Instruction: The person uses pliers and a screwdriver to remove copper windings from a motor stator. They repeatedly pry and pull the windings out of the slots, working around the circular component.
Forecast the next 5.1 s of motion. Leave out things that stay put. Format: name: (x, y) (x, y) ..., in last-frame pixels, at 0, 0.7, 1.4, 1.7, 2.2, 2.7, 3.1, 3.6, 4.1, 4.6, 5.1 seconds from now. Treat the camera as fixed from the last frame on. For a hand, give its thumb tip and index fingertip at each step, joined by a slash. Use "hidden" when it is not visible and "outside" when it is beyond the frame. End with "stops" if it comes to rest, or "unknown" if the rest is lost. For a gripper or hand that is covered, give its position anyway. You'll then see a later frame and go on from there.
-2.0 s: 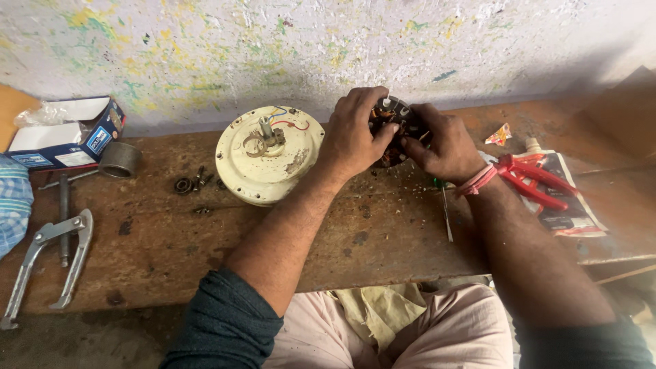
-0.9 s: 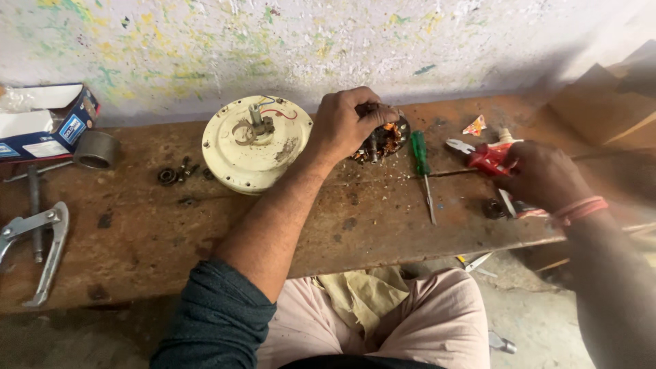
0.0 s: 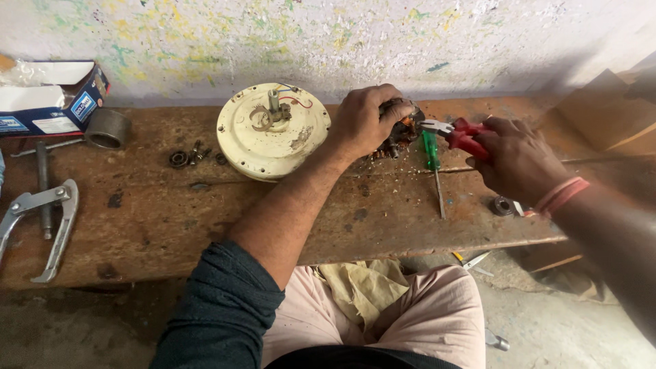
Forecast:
right hand: (471, 160)/(464, 140) (457, 168)/(455, 140) (471, 144)/(476, 125) (477, 150)/(478, 134) (463, 155)/(473, 138) (457, 168)/(450, 143) (454, 160)/(472, 134) (462, 152)/(471, 133) (458, 160)/(456, 140) (455, 151)/(451, 138) (454, 150)/(449, 133)

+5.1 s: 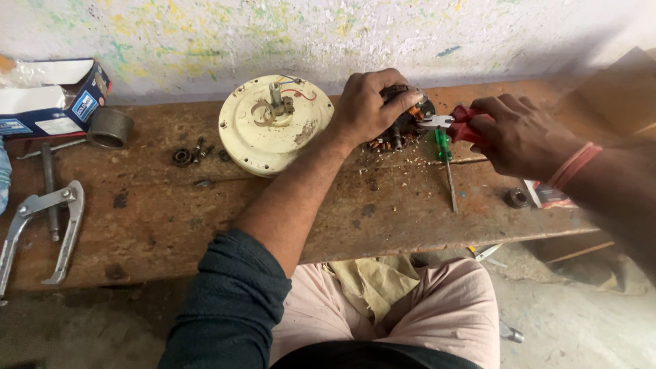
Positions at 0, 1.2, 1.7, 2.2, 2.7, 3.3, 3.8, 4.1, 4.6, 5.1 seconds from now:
red-handled pliers: (464, 124) (463, 138) (466, 137) (470, 140) (465, 140) (525, 148) (561, 143) stops
green-handled screwdriver: (447, 162) (447, 162) (447, 162) (447, 162) (447, 162) (447, 162) (447, 158) (466, 114) (481, 66) (472, 71)
left hand: (418, 99)/(406, 96) (422, 100)/(407, 99) (423, 108)/(410, 105) (423, 105)/(409, 103) (424, 112)/(409, 111) (416, 100)/(400, 98) (412, 95)/(396, 96) (405, 83)/(394, 86) (400, 77)/(388, 80) (405, 78)/(395, 82)
right hand: (464, 141)/(458, 123) (458, 160)/(460, 139) (464, 147)/(466, 125) (471, 158)/(466, 143) (456, 153)/(461, 131) (515, 159)/(511, 156) (440, 154)/(460, 124) (465, 112)/(502, 55) (501, 58)/(551, 12) (489, 55)/(532, 34)

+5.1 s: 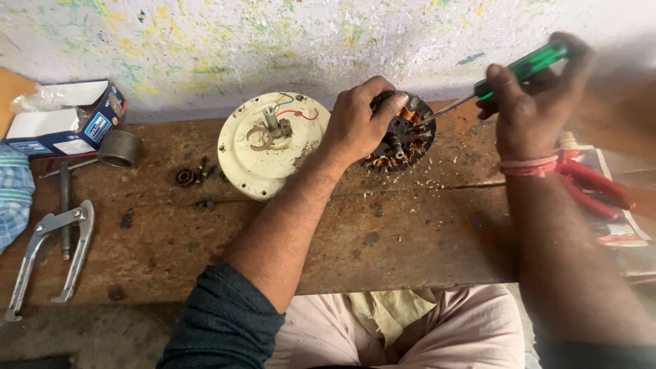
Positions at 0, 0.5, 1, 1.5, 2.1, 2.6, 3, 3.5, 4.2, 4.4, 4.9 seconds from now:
black motor stator with copper windings: (400, 131) (397, 132) (395, 132) (396, 133) (400, 138) (400, 137) (405, 140) (402, 138) (398, 135) (400, 137) (394, 145)
green-handled screwdriver: (482, 90) (479, 106) (508, 108) (497, 111) (491, 115) (499, 114) (493, 121) (470, 133) (458, 189) (425, 196) (425, 196)
left hand: (405, 98)/(396, 101) (408, 102)/(391, 107) (407, 100)/(389, 106) (411, 107)/(392, 108) (419, 116)/(401, 113) (426, 119)/(404, 112) (428, 120)/(404, 117) (426, 116)/(404, 109) (398, 129)/(405, 91) (402, 135)/(411, 98) (404, 138)/(412, 103)
right hand: (502, 72)/(553, 50) (496, 84)/(540, 70) (538, 96)/(572, 76) (529, 96)/(556, 84) (524, 78)/(548, 73) (536, 70)/(560, 72) (536, 77)/(546, 84) (519, 85)/(543, 84) (436, 147)/(457, 134) (441, 141)/(459, 127) (501, 109)/(519, 113)

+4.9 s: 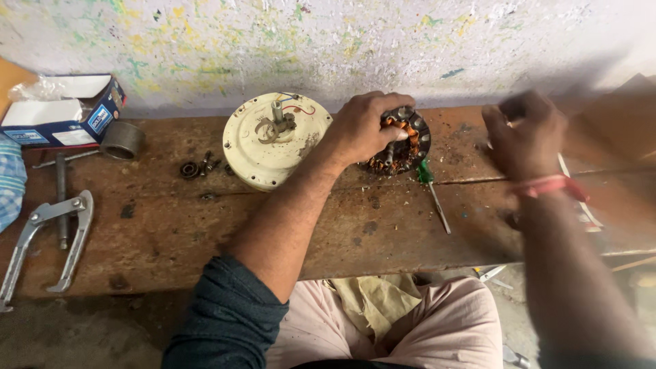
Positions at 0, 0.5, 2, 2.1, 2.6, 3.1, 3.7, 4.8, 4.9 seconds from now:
red-handled pliers: (564, 184) (524, 166) (452, 163) stops
right hand: (489, 110)/(504, 114) (523, 181)/(531, 168) (463, 190)/(463, 165) (461, 187)/(460, 160) (464, 175)/(475, 151) (473, 167)/(471, 148) (467, 192)/(460, 165) (458, 163)/(471, 142) (460, 166)/(478, 146)

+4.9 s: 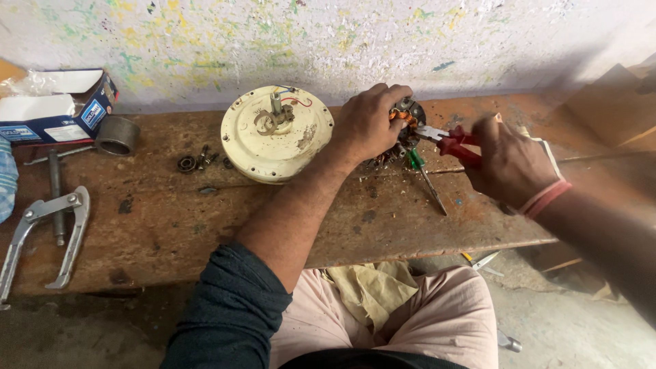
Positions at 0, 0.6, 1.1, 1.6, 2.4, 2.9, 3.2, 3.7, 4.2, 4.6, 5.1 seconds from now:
red-handled pliers: (456, 141) (453, 146) (445, 148) (447, 148) (449, 149) (458, 149) (460, 145) (458, 144) (450, 148) (459, 145) (492, 153)
left hand: (405, 124)/(409, 92) (405, 125)/(408, 91) (405, 122)/(409, 91) (404, 124)/(409, 92) (406, 124)/(408, 92) (408, 125)/(417, 100) (407, 125)/(415, 101) (407, 124)/(412, 97) (411, 120)/(410, 94) (417, 127)/(413, 109) (412, 110)/(404, 97)
right hand: (453, 154)/(470, 133) (471, 179)/(450, 147) (445, 177)/(436, 153) (453, 166)/(448, 148) (444, 173)/(453, 148) (461, 157)/(473, 142) (457, 160)/(470, 133) (458, 169)/(448, 144) (448, 177)/(442, 151) (462, 162)/(462, 145) (486, 169)/(491, 158)

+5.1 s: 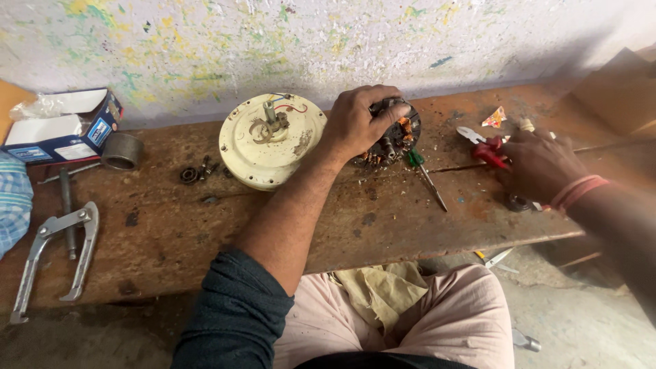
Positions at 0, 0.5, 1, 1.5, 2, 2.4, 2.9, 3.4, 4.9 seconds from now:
green-handled screwdriver: (421, 167) (427, 136) (466, 77) (469, 75) (464, 78) (455, 84) (460, 84) (458, 87) (414, 157)
left hand: (407, 111)/(399, 98) (395, 99)/(392, 96) (390, 94)/(385, 92) (390, 93)/(386, 93) (389, 93)/(386, 93) (390, 93)/(386, 93) (395, 96)/(389, 93) (397, 95)/(381, 105) (404, 98)/(384, 101)
right hand: (488, 166)/(493, 154) (417, 150)/(428, 119) (479, 68)/(516, 17) (484, 66)/(522, 29) (478, 67)/(512, 36) (468, 69)/(496, 42) (472, 78)/(505, 45) (471, 74)/(503, 48) (474, 159)/(497, 148)

